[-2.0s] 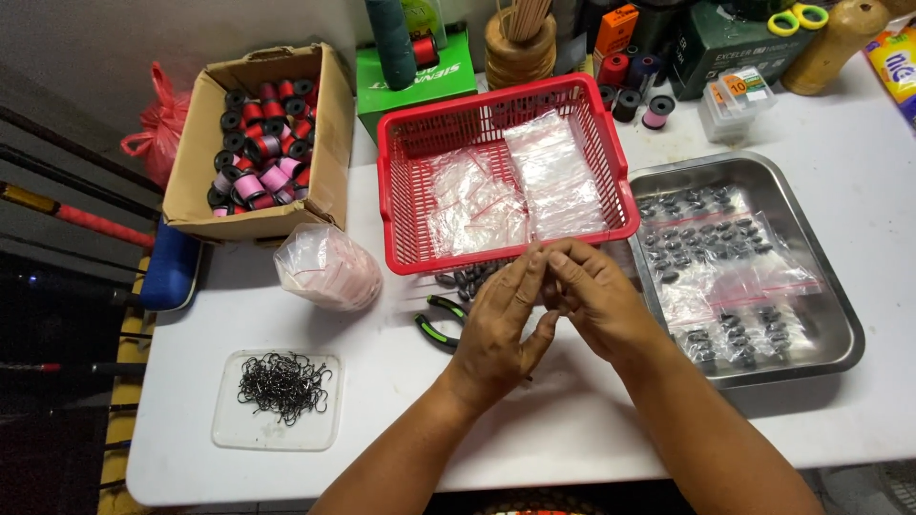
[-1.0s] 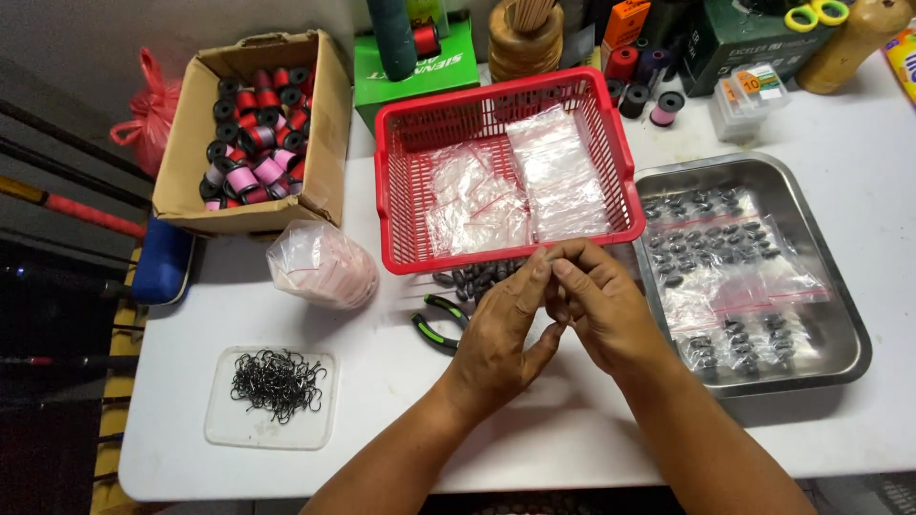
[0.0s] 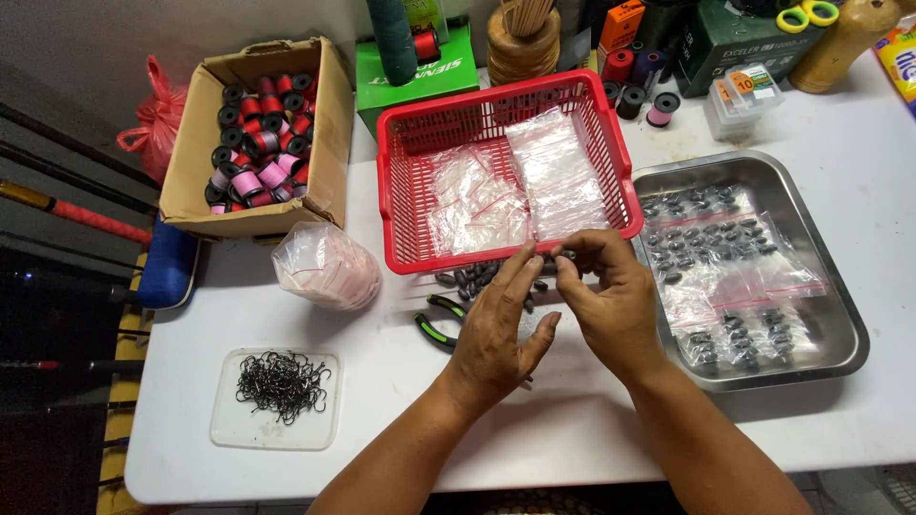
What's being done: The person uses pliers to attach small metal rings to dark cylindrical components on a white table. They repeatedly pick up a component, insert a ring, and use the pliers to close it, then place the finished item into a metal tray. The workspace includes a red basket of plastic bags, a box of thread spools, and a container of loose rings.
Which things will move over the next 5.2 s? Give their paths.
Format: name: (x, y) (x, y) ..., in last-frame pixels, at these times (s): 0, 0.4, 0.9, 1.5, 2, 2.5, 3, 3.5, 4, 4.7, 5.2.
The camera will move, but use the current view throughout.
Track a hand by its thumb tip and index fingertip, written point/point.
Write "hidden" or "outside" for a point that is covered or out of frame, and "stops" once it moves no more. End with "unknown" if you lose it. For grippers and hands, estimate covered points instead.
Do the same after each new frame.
dark oval lead sinker: (561, 255) (547, 258) (548, 261) (549, 258) (562, 258) (546, 267) (561, 273) (529, 314) hidden hidden hidden
left hand: (558, 313)/(542, 257) (557, 312)/(546, 259) (559, 308)/(551, 255) (547, 284)/(542, 276) (532, 283)/(535, 269) (516, 290)/(537, 262) (533, 294)/(536, 276) (444, 323)/(452, 308) (442, 330)/(457, 305) (445, 329)/(457, 303) (545, 323)/(524, 327)
right hand: (558, 260)/(561, 245) (542, 267)/(540, 249) (545, 273)/(541, 254) (565, 274)/(552, 263) (575, 272)/(562, 258) (551, 287)/(547, 274) (558, 286)/(554, 269) (535, 320)/(525, 307) (514, 348)/(501, 347) (505, 320)/(507, 319) (548, 281)/(563, 286)

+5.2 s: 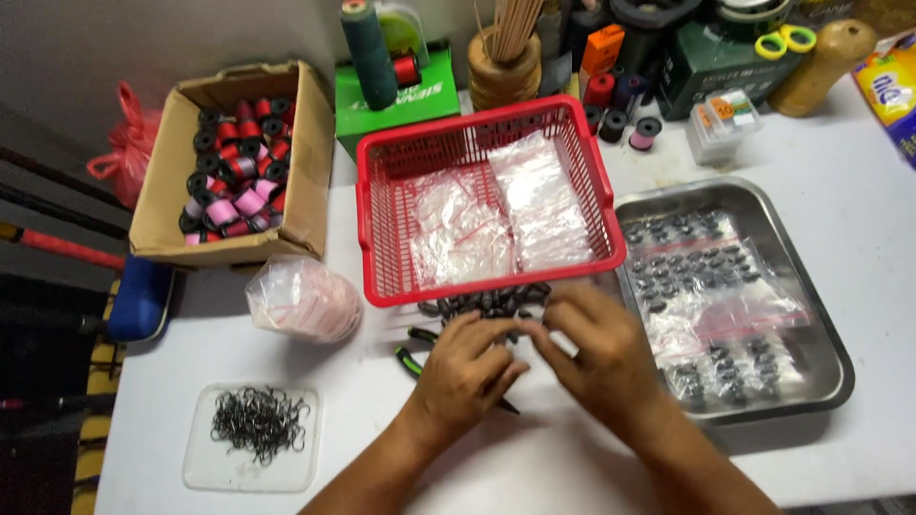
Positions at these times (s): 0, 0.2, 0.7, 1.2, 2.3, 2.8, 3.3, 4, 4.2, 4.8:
dark oval lead sinker: hidden (520, 315) (493, 328) (497, 324) (491, 326) (488, 326) (493, 323) (614, 272) (650, 288) (546, 327)
left hand: (527, 362)/(506, 364) (509, 341)/(508, 322) (486, 337)/(484, 338) (480, 339)/(484, 344) (484, 337)/(486, 332) (478, 340)/(475, 346) (486, 336)/(489, 333) (476, 342)/(475, 351) (478, 343)/(479, 345) (480, 336)/(480, 331)
right hand: (528, 320)/(544, 326) (528, 325)/(525, 308) (497, 332)/(497, 327) (502, 331)/(501, 326) (497, 336)/(490, 329) (498, 338)/(494, 334) (494, 334)/(493, 328) (605, 274)/(613, 269) (649, 298)/(662, 285) (549, 344)/(542, 324)

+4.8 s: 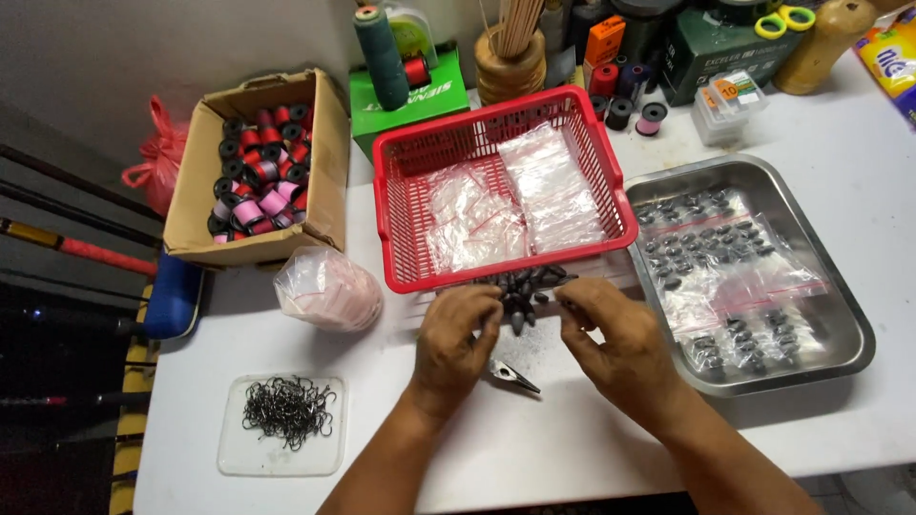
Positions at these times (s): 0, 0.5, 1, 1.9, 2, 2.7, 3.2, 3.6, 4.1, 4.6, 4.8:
dark oval lead sinker: (561, 298) (540, 310) (541, 299) (544, 280) (560, 279) (505, 312) (541, 279) (501, 328) (502, 318) (504, 308) (531, 295)
left hand: (498, 311)/(498, 306) (485, 307)/(483, 300) (473, 308)/(473, 301) (455, 304)/(461, 298) (454, 303)/(462, 297) (480, 315)/(483, 304) (476, 315)/(483, 298) (491, 316)/(513, 317) (504, 323)/(511, 317) (498, 321)/(491, 300) (495, 320)/(503, 319)
right hand: (565, 314)/(557, 294) (551, 326)/(554, 305) (517, 379)/(499, 374) (548, 285)/(544, 271) (563, 286)/(560, 268) (512, 327)/(511, 306) (553, 286)/(549, 259) (497, 335)/(495, 319) (493, 332)/(478, 317) (507, 316)/(505, 302) (514, 320)/(486, 312)

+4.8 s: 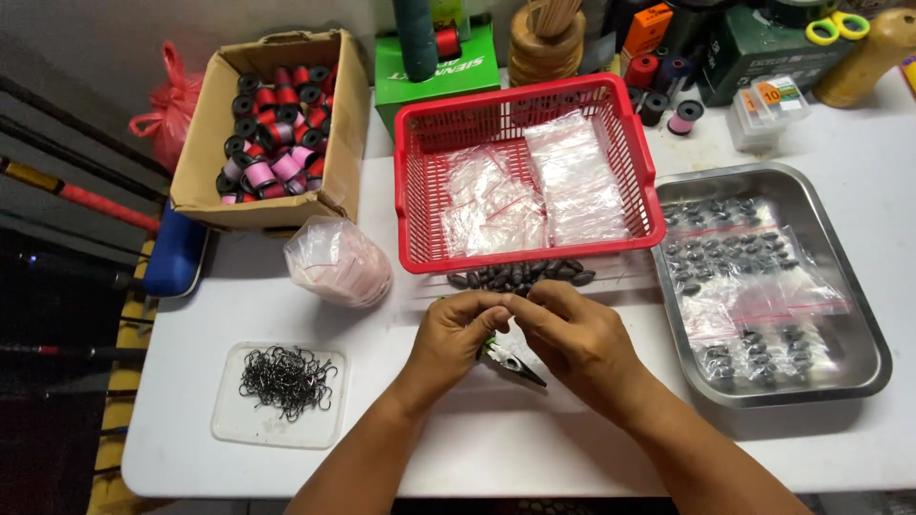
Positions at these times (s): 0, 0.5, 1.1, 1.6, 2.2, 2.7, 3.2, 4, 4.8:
dark oval lead sinker: (553, 284) (612, 262) (629, 246) (636, 248) (640, 245) (646, 252) (636, 252) (608, 263) (568, 287)
left hand: (512, 307)/(520, 306) (470, 286)/(476, 278) (455, 282)/(469, 283) (465, 292)/(473, 285) (460, 289)/(468, 282) (464, 286)/(476, 286) (462, 286)/(475, 286) (465, 285)/(477, 284) (476, 289)/(481, 282)
right hand: (533, 308)/(506, 298) (604, 269)/(618, 252) (624, 250)/(628, 239) (632, 260)/(648, 250) (649, 251)/(640, 242) (643, 252)/(658, 252) (645, 254)/(636, 252) (609, 271)/(614, 260) (571, 305)/(564, 293)

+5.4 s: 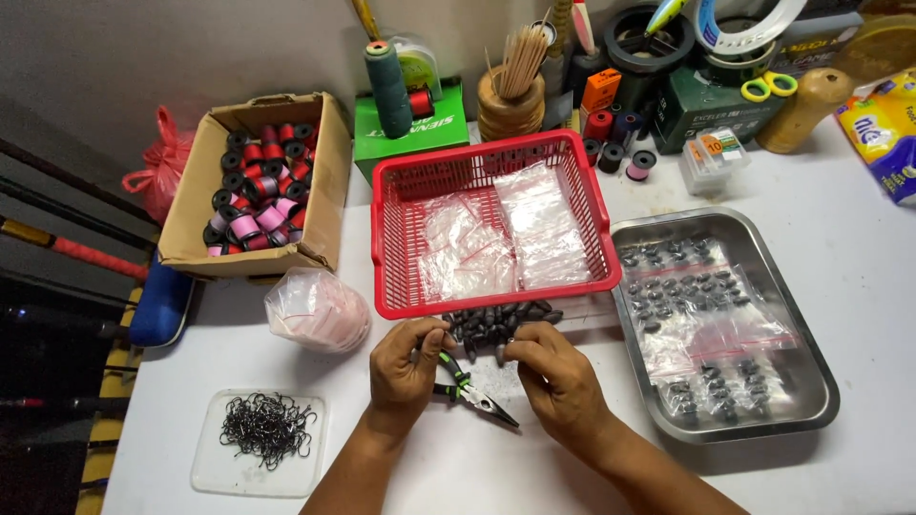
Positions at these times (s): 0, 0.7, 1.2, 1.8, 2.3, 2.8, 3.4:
dark oval lead sinker: (502, 352) hidden hidden hidden (577, 330) hidden hidden
left hand: (440, 335)/(446, 327) (451, 342)/(457, 336) (446, 332)/(457, 333) (451, 341)/(453, 338) (447, 366)/(452, 358) (482, 328)/(495, 314) (479, 339)/(482, 331)
right hand: (520, 356)/(503, 359) (512, 376)/(494, 362) (567, 324)/(566, 317) (584, 308)/(572, 299) (574, 337)/(580, 317) (485, 348)/(480, 330) (466, 240)/(468, 241)

